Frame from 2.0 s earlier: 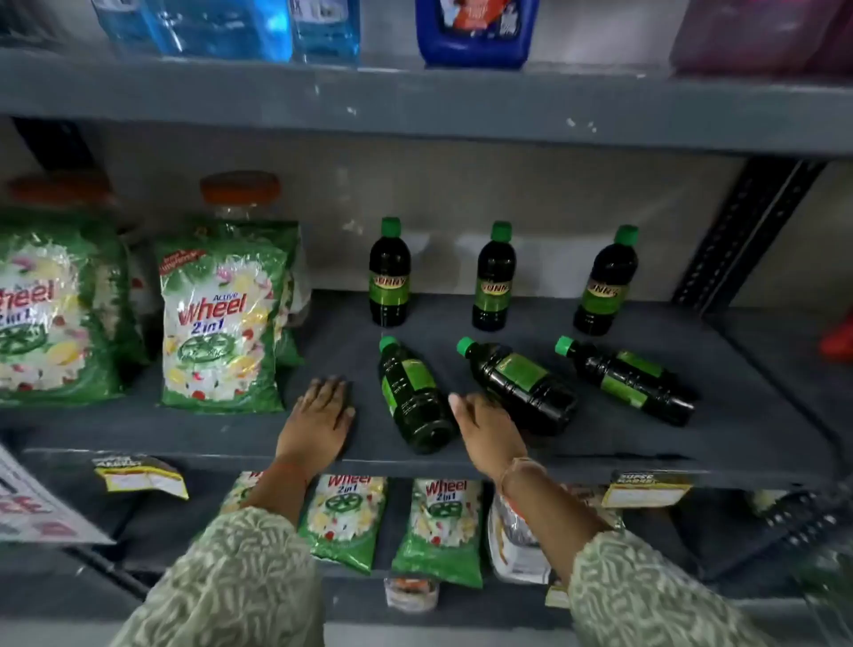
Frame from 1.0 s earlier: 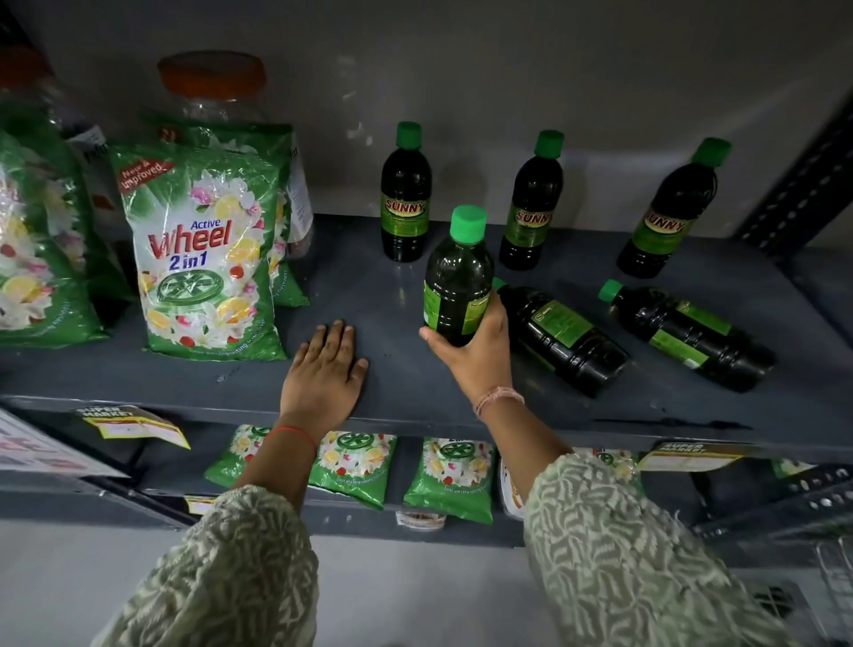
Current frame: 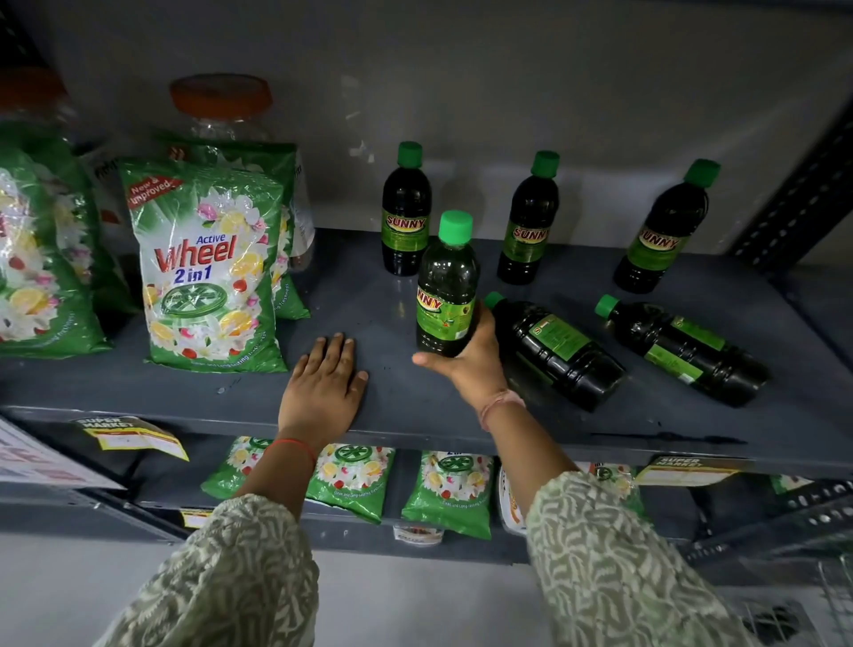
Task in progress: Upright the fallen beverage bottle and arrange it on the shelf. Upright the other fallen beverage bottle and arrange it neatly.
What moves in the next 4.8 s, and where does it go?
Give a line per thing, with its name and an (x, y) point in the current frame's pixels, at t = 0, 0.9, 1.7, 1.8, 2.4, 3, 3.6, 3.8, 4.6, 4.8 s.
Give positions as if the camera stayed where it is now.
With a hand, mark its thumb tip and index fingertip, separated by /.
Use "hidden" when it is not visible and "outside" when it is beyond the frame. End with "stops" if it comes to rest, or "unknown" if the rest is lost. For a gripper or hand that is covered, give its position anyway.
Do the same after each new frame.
dark Sunny bottle with green cap: (446, 288) (450, 292) (448, 353) stops
dark Sunny bottle with green cap: (556, 350) (556, 350) (546, 338) (546, 346) (551, 289) (555, 292) (545, 299) (544, 294) (546, 356) (544, 359)
left hand: (362, 366)/(348, 333) (368, 367)/(352, 331) (381, 369)/(369, 336) (384, 370)/(372, 335) (390, 373)/(373, 337) (383, 370)/(372, 334) (384, 369)/(373, 334) (383, 369)/(372, 334) (385, 375)/(376, 340) (389, 378)/(378, 343)
right hand: (409, 355)/(467, 305) (434, 353)/(463, 317) (536, 362)/(573, 314) (535, 382)/(561, 346) (507, 334)/(556, 308) (503, 348)/(566, 312) (536, 346)/(582, 321) (506, 351)/(549, 324) (523, 421)/(548, 384) (526, 429)/(579, 368)

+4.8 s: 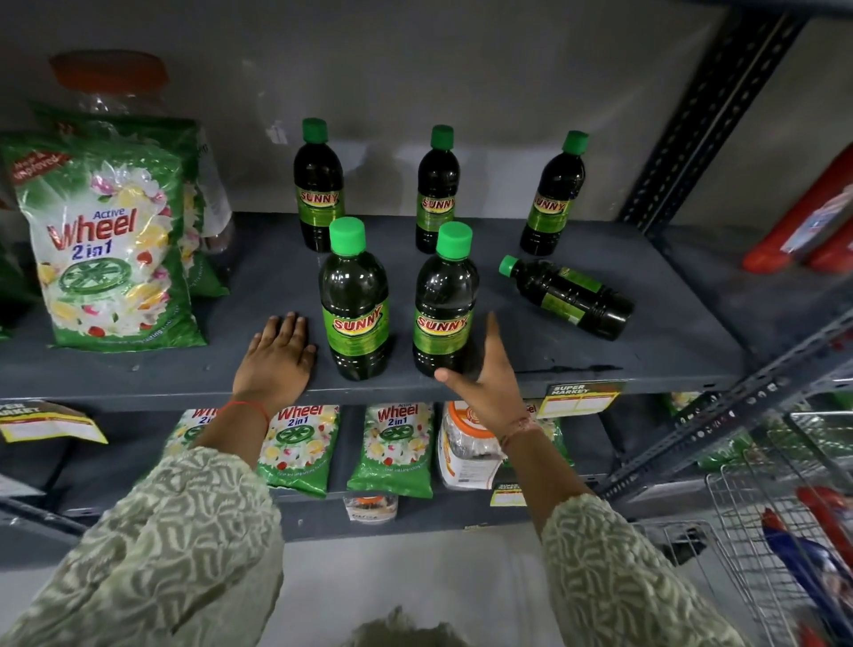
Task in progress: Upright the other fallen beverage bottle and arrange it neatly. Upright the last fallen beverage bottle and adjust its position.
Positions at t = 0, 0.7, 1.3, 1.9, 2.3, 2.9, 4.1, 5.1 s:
dark Sunny bottle with green cap: (445, 306) (445, 306) (445, 306) (445, 306) (445, 306) (445, 306) (445, 306) (468, 312)
dark Sunny bottle with green cap: (569, 296) (531, 252) (529, 250) (524, 252) (521, 250) (514, 250) (528, 301) (633, 309)
left hand: (310, 343)/(299, 313) (311, 343)/(300, 313) (311, 341)/(300, 316) (312, 340)/(299, 313) (311, 342)/(298, 313) (311, 343)/(300, 313) (468, 386)/(413, 350) (486, 374)/(445, 347)
right hand: (432, 370)/(479, 315) (515, 283)/(554, 250) (496, 283)/(541, 252) (516, 307)/(523, 280) (495, 303)/(529, 280) (506, 316)/(522, 274) (491, 362)/(533, 329) (585, 365)/(625, 340)

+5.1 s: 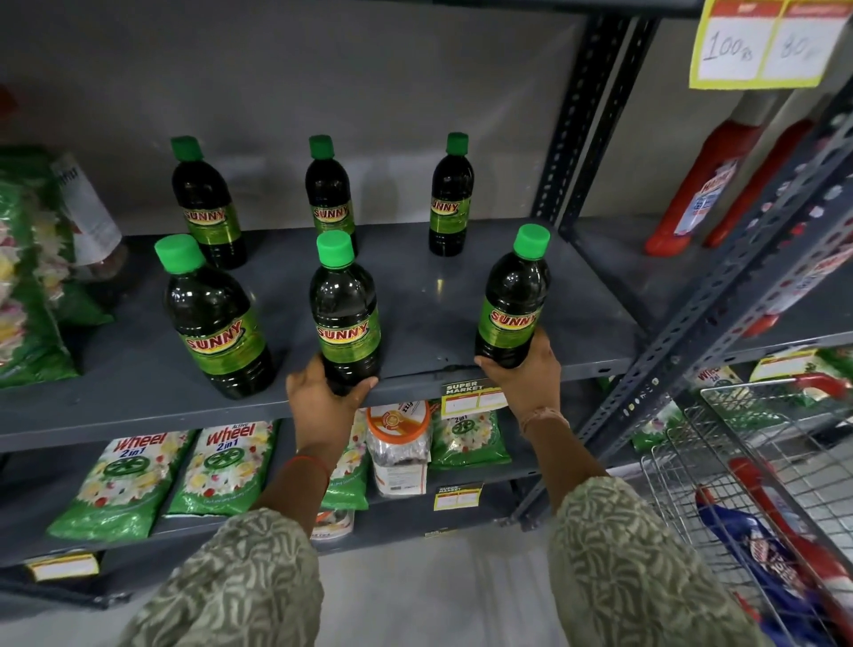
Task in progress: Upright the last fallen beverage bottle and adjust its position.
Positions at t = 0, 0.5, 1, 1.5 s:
dark Sunny bottle with green cap: (216, 324) (221, 327) (158, 333) (159, 335)
left hand: (374, 379)/(335, 356) (277, 378)/(213, 350) (213, 384)/(167, 361) (206, 392)/(161, 359)
right hand: (475, 361)/(516, 333) (330, 390)/(369, 333) (326, 384)/(366, 344) (326, 382)/(368, 341)

